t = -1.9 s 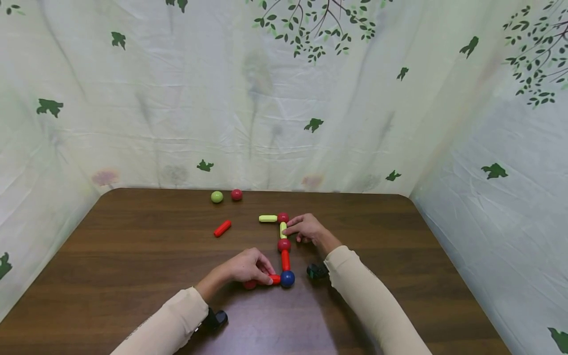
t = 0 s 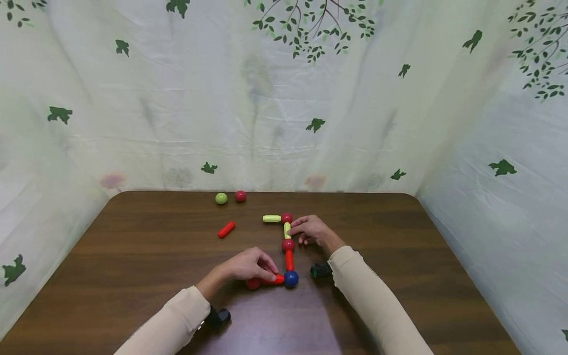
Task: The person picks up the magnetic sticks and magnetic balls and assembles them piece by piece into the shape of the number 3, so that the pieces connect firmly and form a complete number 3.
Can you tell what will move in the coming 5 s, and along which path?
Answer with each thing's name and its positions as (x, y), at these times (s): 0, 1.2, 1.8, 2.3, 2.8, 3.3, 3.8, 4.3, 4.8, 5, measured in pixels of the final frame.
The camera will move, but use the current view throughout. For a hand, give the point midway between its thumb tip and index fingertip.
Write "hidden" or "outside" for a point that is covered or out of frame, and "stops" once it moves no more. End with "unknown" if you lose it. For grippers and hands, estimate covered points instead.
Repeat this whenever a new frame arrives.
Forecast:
green magnetic ball: (221, 198) (223, 199) (218, 203) (230, 211) (244, 222) (252, 226) (255, 221) (257, 221) stops
left hand: (268, 276) (216, 199) (214, 202) (225, 211) (238, 221) (246, 225) (249, 221) stops

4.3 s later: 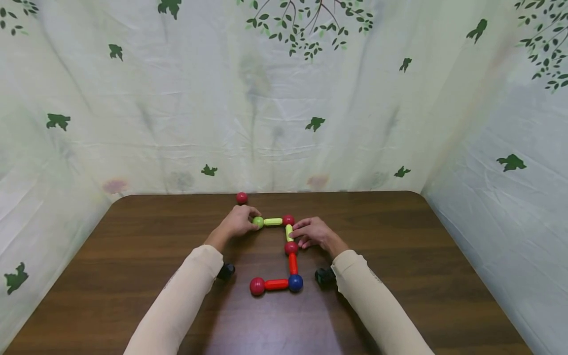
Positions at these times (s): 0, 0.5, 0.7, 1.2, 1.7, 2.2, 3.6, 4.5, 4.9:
red magnetic stick: (228, 233) (228, 233) (228, 233) (228, 233) (228, 231) (228, 232) (260, 247) (270, 249) (274, 247)
left hand: (251, 222) (252, 220) (252, 220) (240, 219) (222, 229) (221, 233) (251, 250) (262, 251) (265, 248)

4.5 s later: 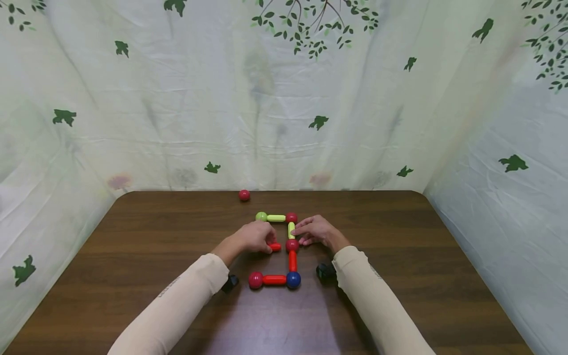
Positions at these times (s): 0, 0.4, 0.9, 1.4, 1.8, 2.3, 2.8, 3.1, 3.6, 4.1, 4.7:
red magnetic ball: (244, 195) (244, 195) (244, 195) (244, 195) (244, 195) (246, 195) (243, 200) (241, 207) (240, 220) (245, 238) (249, 246)
left hand: (264, 249) (267, 246) (269, 246) (269, 247) (261, 227) (242, 198) (238, 203) (237, 208) (235, 220) (239, 239) (244, 247)

